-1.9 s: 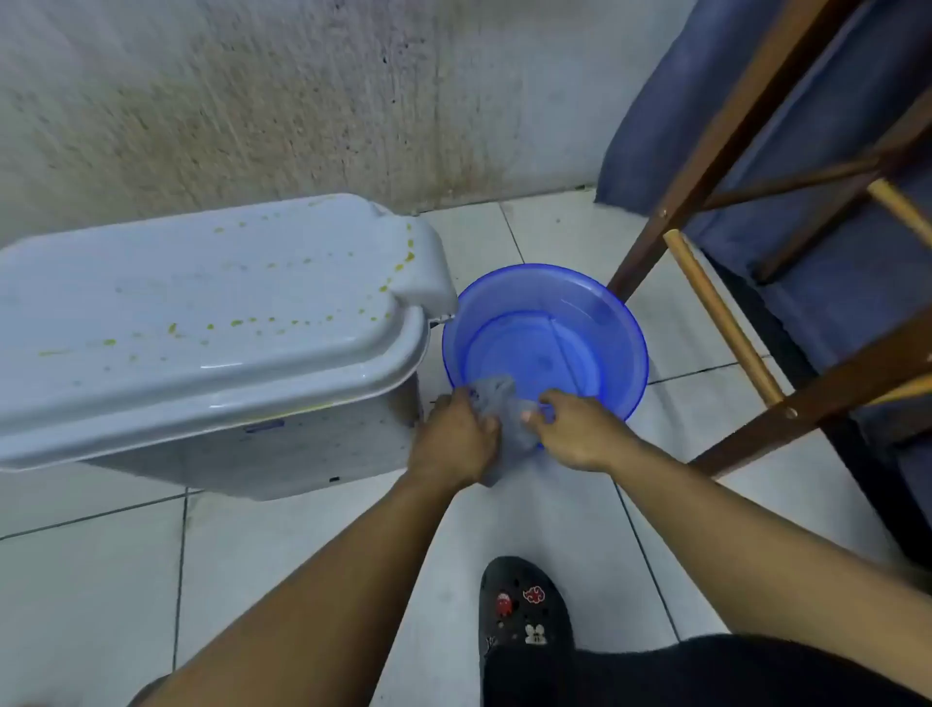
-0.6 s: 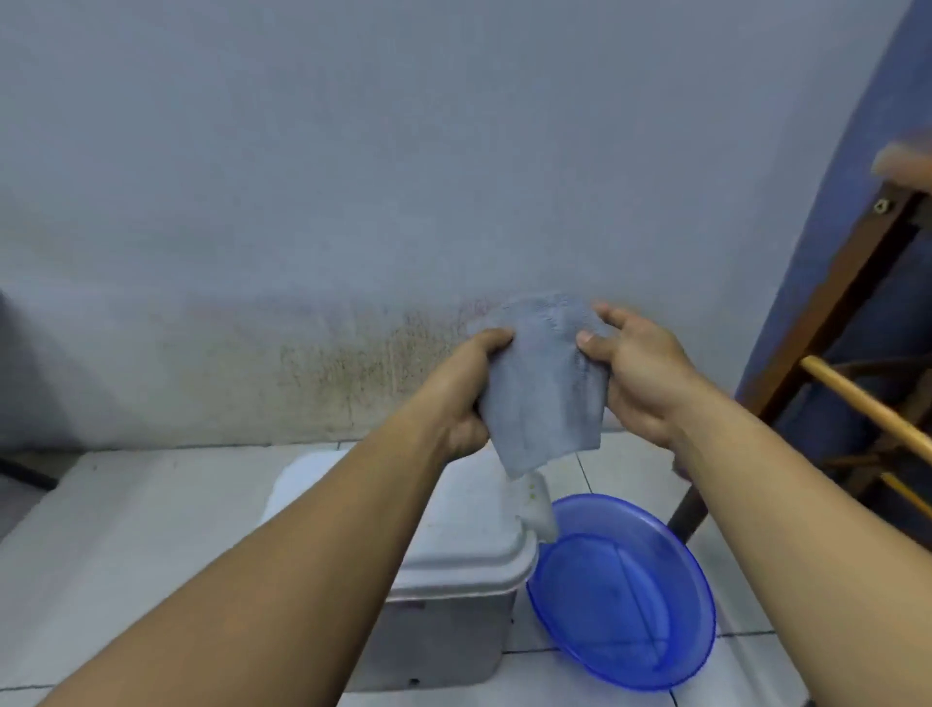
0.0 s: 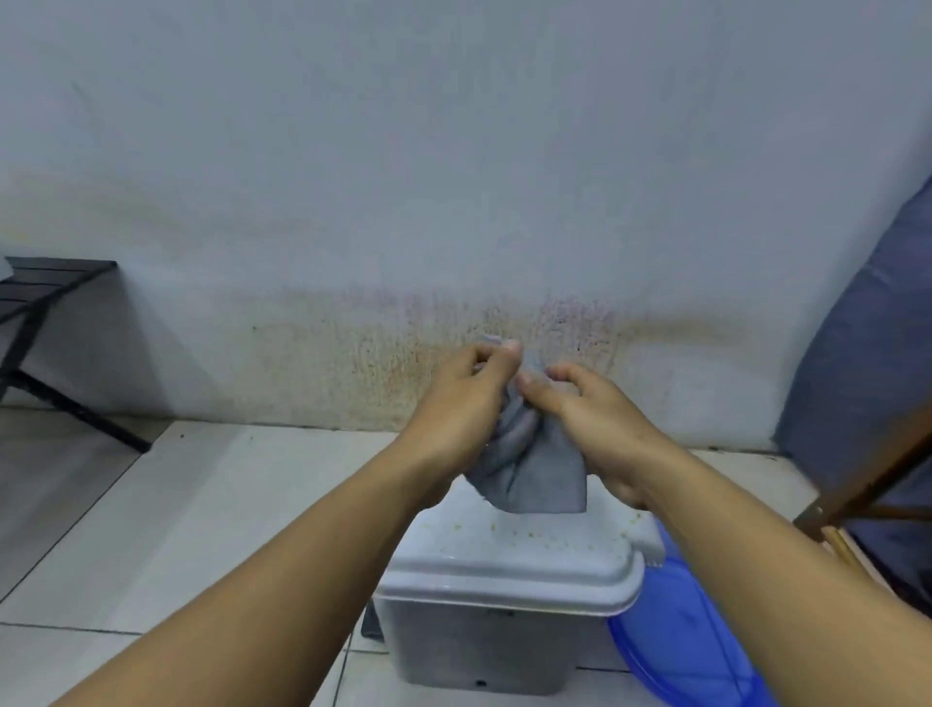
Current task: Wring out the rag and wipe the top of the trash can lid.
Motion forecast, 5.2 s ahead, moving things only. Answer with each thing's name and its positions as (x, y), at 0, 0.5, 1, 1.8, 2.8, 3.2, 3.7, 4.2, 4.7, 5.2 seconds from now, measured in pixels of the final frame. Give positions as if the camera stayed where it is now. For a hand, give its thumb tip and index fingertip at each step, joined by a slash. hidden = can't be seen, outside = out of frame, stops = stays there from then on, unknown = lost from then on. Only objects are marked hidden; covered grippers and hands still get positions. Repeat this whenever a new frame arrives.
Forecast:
grey rag: (529, 449) (663, 455) (628, 507) (645, 537) (587, 531) (432, 489) (392, 544) (568, 571) (642, 515) (453, 476)
white-lidded pedal trash can: (495, 583) (495, 583) (498, 566) (500, 568) (495, 564) (493, 569) (494, 573) (491, 570) (501, 569) (492, 569)
left hand: (517, 342)/(531, 368) (386, 446)/(384, 441) (403, 466)/(402, 458) (400, 475)/(408, 485) (374, 495)/(395, 476) (373, 495)/(400, 478) (371, 504)/(404, 479) (370, 498)/(399, 473) (376, 496)/(390, 471) (373, 494)/(395, 480)
right hand: (518, 378)/(524, 382) (658, 435)/(665, 426) (636, 515)/(638, 490) (627, 491)/(627, 495) (574, 482)/(589, 486) (426, 498)/(427, 479) (452, 538)/(401, 544) (624, 566)/(596, 576) (639, 511)/(620, 474) (469, 510)/(446, 470)

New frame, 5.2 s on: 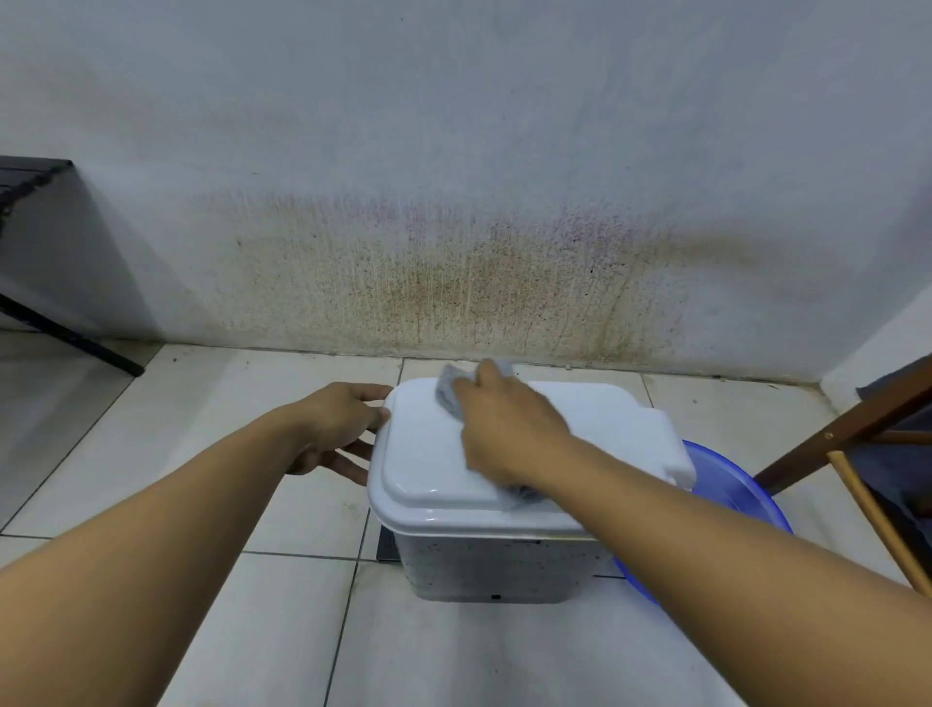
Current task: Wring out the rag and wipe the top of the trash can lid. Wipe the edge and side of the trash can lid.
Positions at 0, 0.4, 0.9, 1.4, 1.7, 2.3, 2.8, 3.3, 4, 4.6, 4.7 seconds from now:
grey rag: (466, 396) (510, 428) (560, 396) (491, 421) (588, 438) (658, 472) (661, 522) (509, 540) (561, 608) (445, 528) (493, 533)
white-lidded pedal trash can: (507, 488) (506, 487) (509, 485) (510, 489) (508, 488) (520, 486) stops
left hand: (380, 414)/(402, 400) (377, 416)/(409, 401) (378, 417)/(407, 401) (378, 421)/(415, 407) (426, 369)/(412, 344) (483, 406)/(456, 363) (483, 407)/(459, 365) stops
right hand: (483, 431)/(458, 391) (537, 469)/(511, 437) (572, 408)/(548, 382) (494, 442)/(495, 416) (587, 449)/(590, 416) (682, 539)/(657, 451) (666, 598)/(658, 511) (528, 604)/(512, 495) (573, 551)/(567, 485) (439, 593)/(428, 490) (487, 604)/(481, 497)

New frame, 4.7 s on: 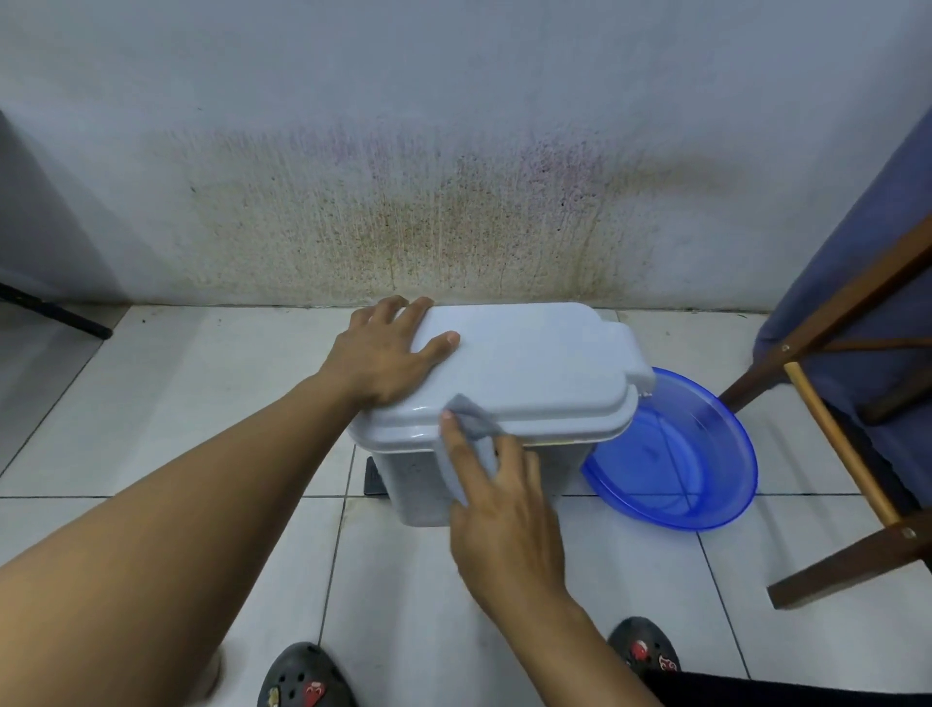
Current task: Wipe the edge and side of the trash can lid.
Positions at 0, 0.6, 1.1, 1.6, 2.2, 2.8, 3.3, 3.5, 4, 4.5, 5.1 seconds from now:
grey rag: (463, 445) (603, 509) (585, 493) (499, 490) (454, 491) (412, 459) (624, 470) (598, 480) (403, 426) (604, 484) (644, 466)
right hand: (461, 509)/(450, 411) (624, 453)/(655, 388) (582, 505)/(598, 437) (493, 514)/(497, 439) (447, 522)/(454, 451) (416, 458)/(419, 423) (679, 413)/(686, 385) (645, 414)/(663, 399) (399, 443)/(411, 424) (642, 410)/(663, 406) (670, 396)/(684, 403)

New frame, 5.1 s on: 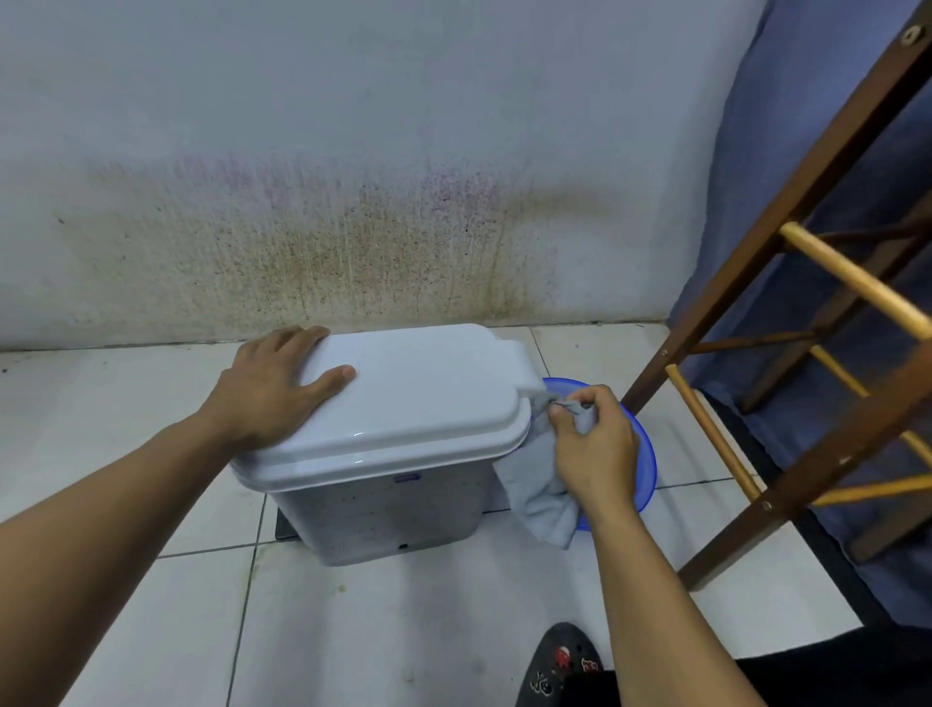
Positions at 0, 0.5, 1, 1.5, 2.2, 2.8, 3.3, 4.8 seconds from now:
grey rag: (539, 474) (536, 474) (534, 486) (509, 527) (511, 497) (380, 543) (217, 568) (476, 513)
right hand: (557, 404)/(568, 410) (549, 391)/(546, 394) (535, 405)/(530, 407) (531, 426)/(531, 444) (554, 416)/(551, 418) (428, 481)/(434, 481) (238, 517)/(237, 507) (517, 451)/(522, 443)

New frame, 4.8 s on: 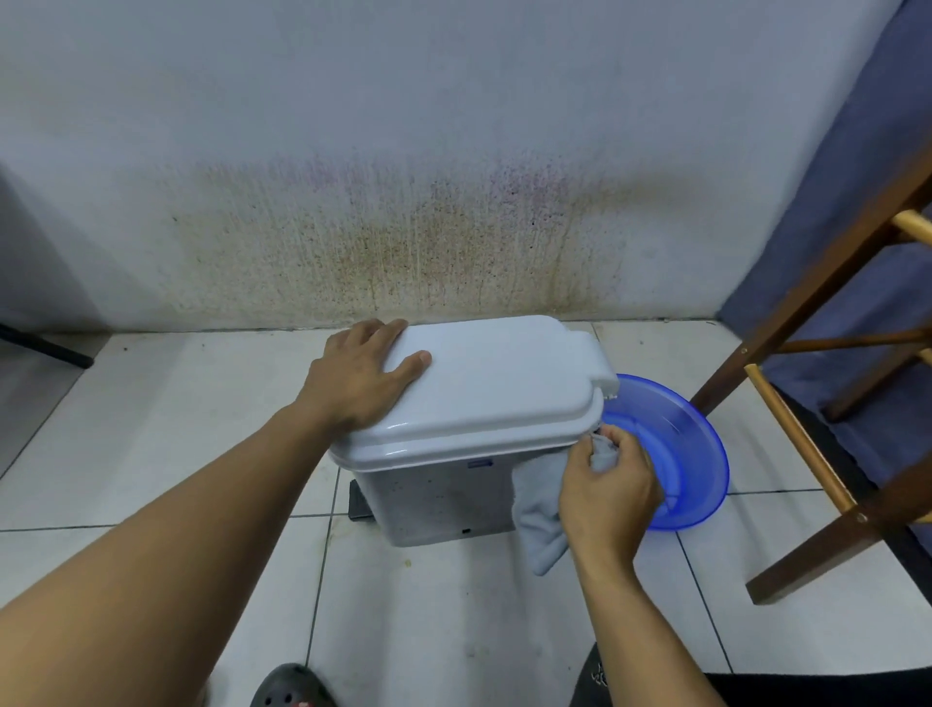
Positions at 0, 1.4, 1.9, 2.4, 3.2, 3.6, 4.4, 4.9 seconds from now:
grey rag: (546, 499) (542, 390) (501, 463) (383, 495) (389, 515) (505, 506) (536, 423) (537, 437)
white-lidded pedal trash can: (469, 423) (457, 407) (455, 415) (454, 404) (457, 403) (455, 415) (453, 411) (455, 405)
left hand: (422, 350)/(401, 324) (464, 357)/(433, 316) (468, 360)/(432, 319) (467, 360)/(431, 321) (465, 359)/(430, 320) (467, 362)/(431, 320) (462, 370)/(438, 322) (465, 361)/(438, 316)
right hand: (590, 441)/(594, 433) (531, 361)/(532, 373) (493, 518)/(502, 463) (407, 525)/(395, 452) (393, 519)/(403, 491) (492, 513)/(519, 485) (531, 429)/(519, 409) (537, 426)/(525, 418)

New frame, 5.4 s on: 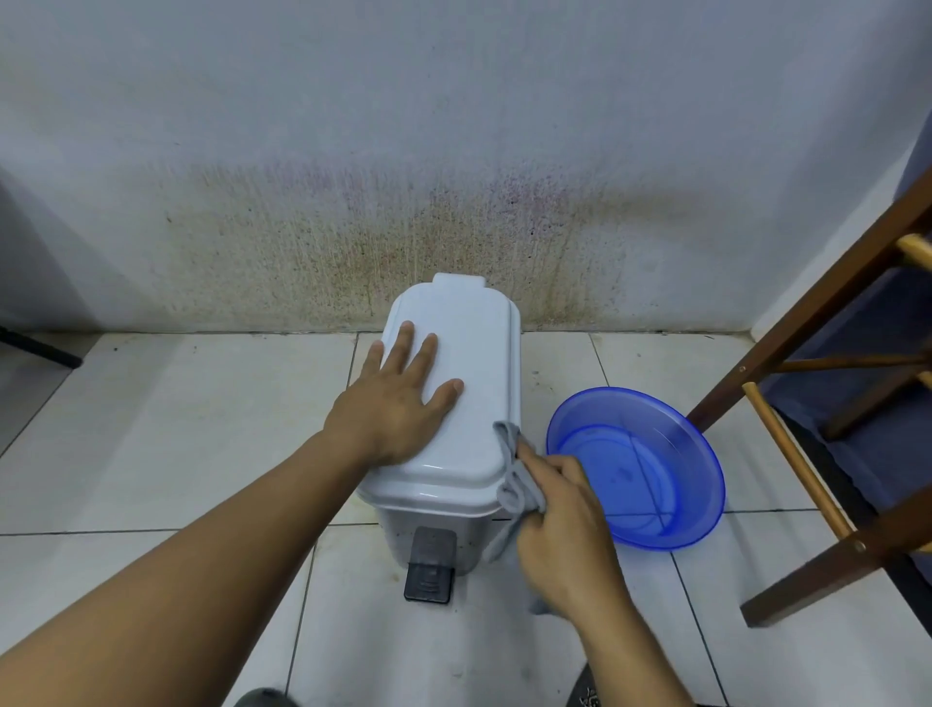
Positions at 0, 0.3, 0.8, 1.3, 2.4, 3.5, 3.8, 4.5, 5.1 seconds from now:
grey rag: (515, 496) (523, 395) (497, 485) (528, 472) (553, 431) (408, 478) (337, 492) (286, 488) (297, 456)
white-lidded pedal trash can: (443, 426) (442, 419) (441, 419) (437, 423) (423, 430) (448, 425) (451, 423) (452, 423) (445, 425)
left hand: (457, 381)/(431, 332) (453, 370)/(421, 327) (447, 363)/(408, 325) (444, 366)/(446, 326) (466, 393)/(418, 347) (409, 369)/(370, 324) stops
right hand: (539, 520)/(507, 428) (519, 384)/(496, 334) (504, 508)/(513, 424) (538, 496)/(535, 432) (566, 452)/(567, 377) (419, 519)/(426, 422) (363, 532)/(340, 426) (315, 498)/(287, 438) (303, 474)/(306, 466)

